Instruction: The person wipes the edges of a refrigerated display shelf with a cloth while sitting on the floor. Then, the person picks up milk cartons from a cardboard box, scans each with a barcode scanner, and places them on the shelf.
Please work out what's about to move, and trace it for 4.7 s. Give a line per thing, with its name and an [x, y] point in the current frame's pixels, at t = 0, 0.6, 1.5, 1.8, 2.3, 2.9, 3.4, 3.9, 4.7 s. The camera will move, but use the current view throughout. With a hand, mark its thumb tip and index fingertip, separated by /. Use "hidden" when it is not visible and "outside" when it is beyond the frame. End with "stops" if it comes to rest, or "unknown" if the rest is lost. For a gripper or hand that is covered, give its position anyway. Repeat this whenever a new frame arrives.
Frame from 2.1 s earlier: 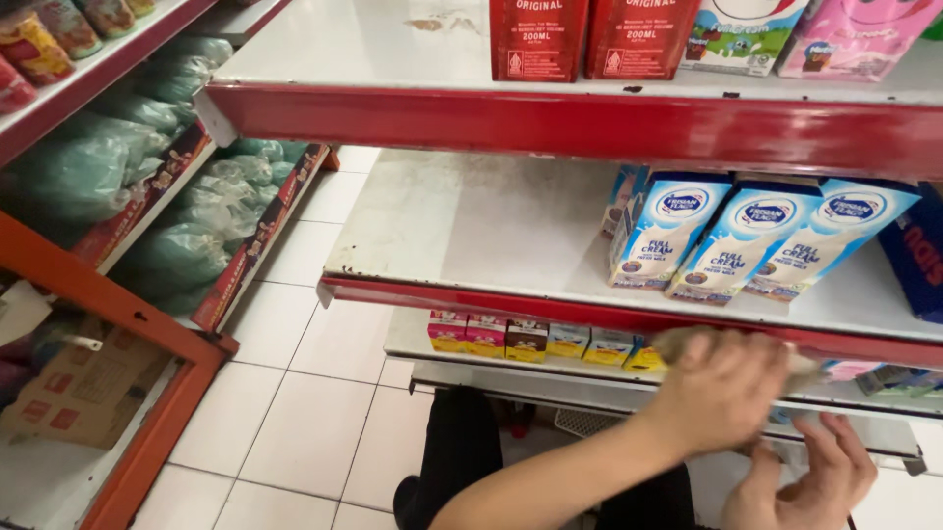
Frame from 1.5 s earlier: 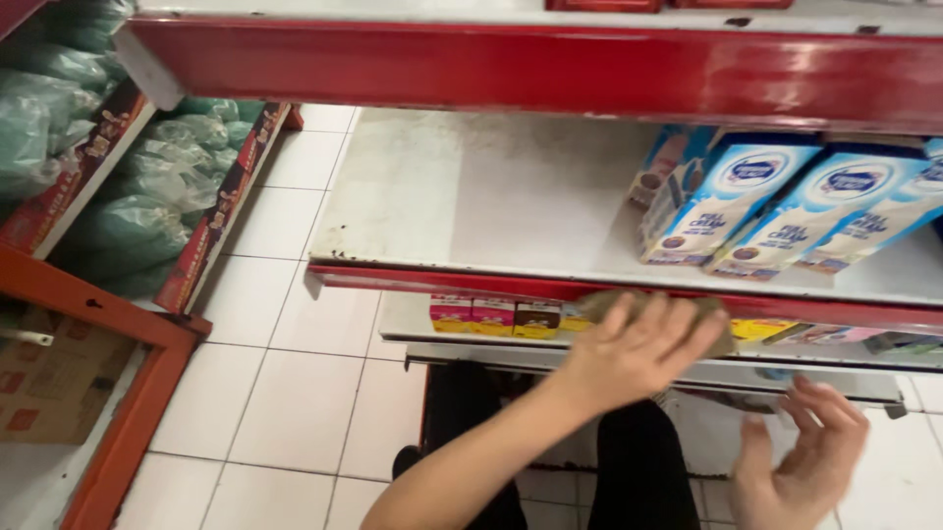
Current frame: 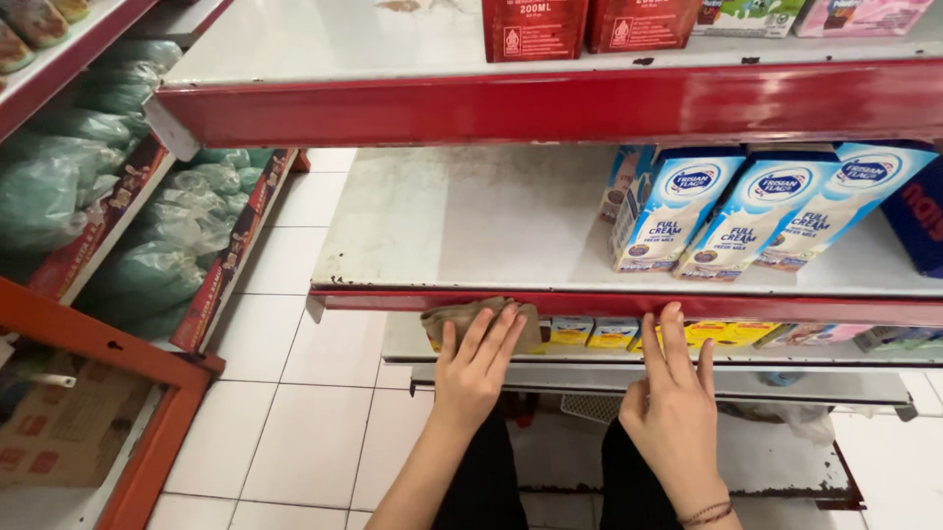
plain brown cloth: [480, 324] [551, 319] [463, 316] [644, 327] [915, 328] outside outside [621, 318] [344, 362]
left hand: [500, 338]/[516, 309] [584, 348]/[598, 309] [476, 327]/[495, 305] [661, 348]/[692, 317] [940, 365]/outside outside outside [640, 342]/[672, 319] [355, 381]/[367, 353]
right hand: [646, 379]/[650, 313] [643, 380]/[649, 319] [670, 391]/[651, 323] [754, 381]/[773, 334] outside outside outside [727, 370]/[732, 343] [520, 418]/[517, 394]

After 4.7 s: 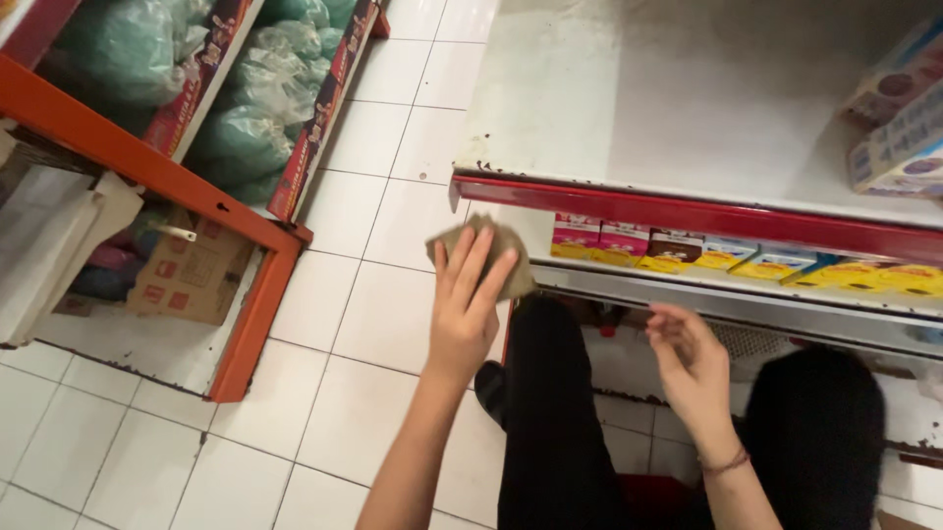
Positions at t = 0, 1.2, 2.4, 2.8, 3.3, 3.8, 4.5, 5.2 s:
plain brown cloth: [479, 258] [609, 292] [860, 318] outside outside outside outside outside
left hand: [488, 279]/[508, 250] [607, 308]/[630, 284] [881, 347]/[923, 328] outside outside outside outside outside
right hand: [654, 336]/[653, 310] [759, 372]/[757, 349] [941, 378]/[942, 357] outside outside outside outside outside

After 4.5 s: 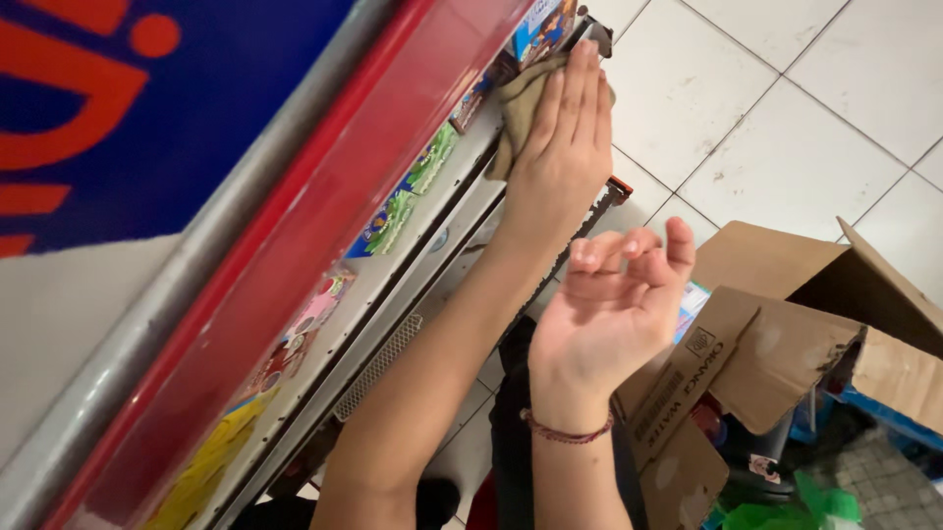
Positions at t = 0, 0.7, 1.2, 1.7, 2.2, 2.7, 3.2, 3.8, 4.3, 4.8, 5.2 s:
plain brown cloth: [542, 106] [463, 261] [265, 468] outside outside outside outside outside outside hidden hidden
green checked cloth: [872, 468] [872, 468] [872, 468] [872, 468] [872, 468] [872, 468] [872, 468] [807, 432] outside outside outside
left hand: [589, 117]/[585, 66] [491, 292]/[489, 244] [277, 492]/[272, 463] outside outside outside outside outside outside outside outside
right hand: [657, 251]/[677, 223] [593, 241]/[606, 220] [316, 380]/[316, 371] outside outside outside outside [845, 494]/[872, 483] outside outside outside

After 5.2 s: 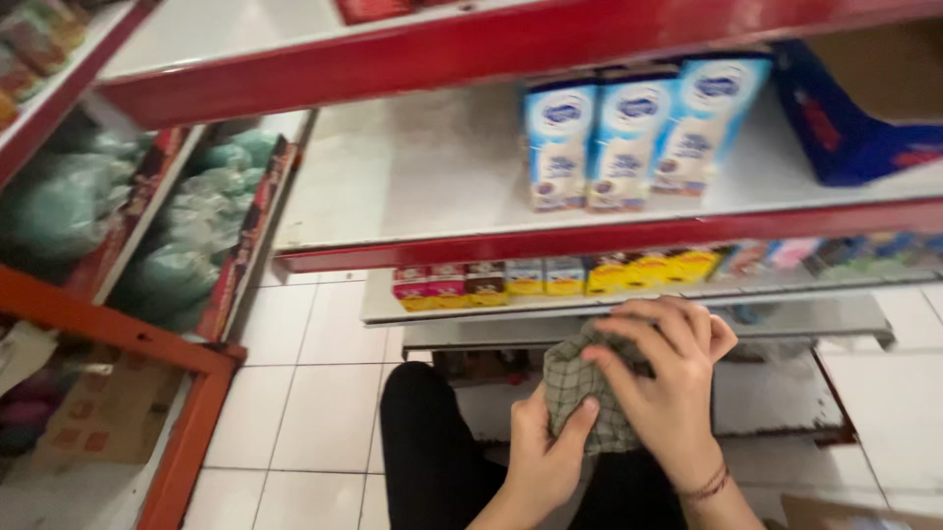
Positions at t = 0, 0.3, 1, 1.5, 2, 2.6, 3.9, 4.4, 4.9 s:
green checked cloth: [592, 395] [409, 273] [537, 249] [321, 268] [415, 257] [306, 287] [439, 277] [669, 250] [847, 259]
left hand: [595, 402]/[590, 372] [422, 323]/[412, 278] [550, 294]/[562, 273] [340, 296]/[345, 274] [448, 290]/[456, 253] [350, 310]/[328, 265] [466, 285]/[451, 255] [700, 261]/[715, 236] [871, 279]/[910, 250]
right hand: [591, 359]/[607, 337] [580, 303]/[593, 282] [557, 289]/[550, 255] [473, 278]/[472, 243] [483, 315]/[487, 271] [475, 311]/[472, 282] [496, 304]/[497, 278] [734, 322]/[737, 307] [913, 351]/[923, 337]

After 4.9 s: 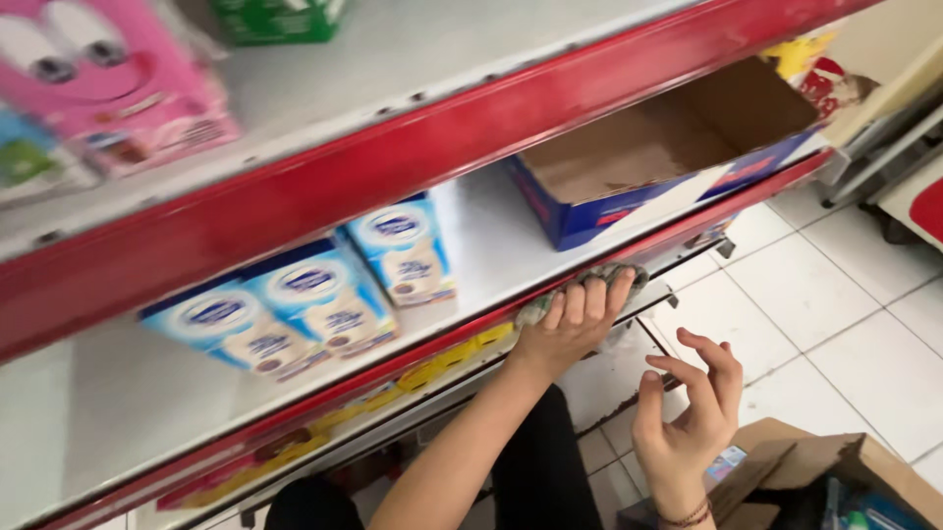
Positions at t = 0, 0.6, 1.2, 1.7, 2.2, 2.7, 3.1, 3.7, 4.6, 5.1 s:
green checked cloth: [581, 293] [750, 214] [834, 224] [740, 209] [691, 237] [418, 351] [76, 523] outside outside outside
left hand: [608, 295]/[623, 268] [763, 223]/[791, 189] [832, 254]/[877, 211] [749, 242]/[769, 200] [706, 269]/[725, 230] [435, 376]/[452, 336] [105, 527]/[107, 495] outside outside outside
right hand: [652, 372]/[653, 361] [775, 324]/[782, 315] [818, 331]/[831, 321] [800, 335]/[810, 324] [733, 340]/[740, 326] [482, 388]/[496, 332] [247, 518]/[205, 476] outside/[104, 499] outside outside

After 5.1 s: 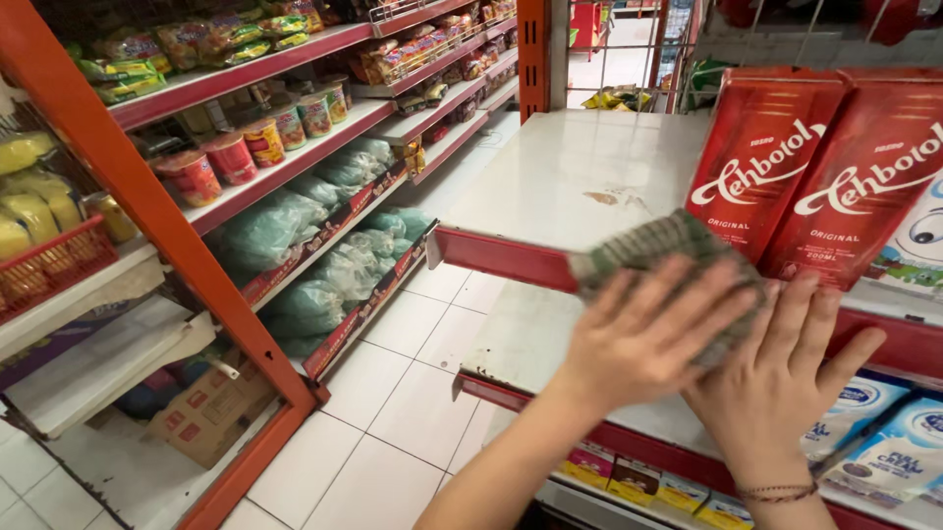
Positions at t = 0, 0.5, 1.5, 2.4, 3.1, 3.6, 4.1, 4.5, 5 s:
green checked cloth: [670, 280] [564, 260] [651, 299] outside outside hidden outside hidden outside
left hand: [711, 333]/[732, 283] [630, 305]/[624, 261] [664, 323]/[687, 294] outside unknown
right hand: [696, 337]/[771, 277] [688, 335]/[781, 283] [725, 364]/[789, 285] outside unknown

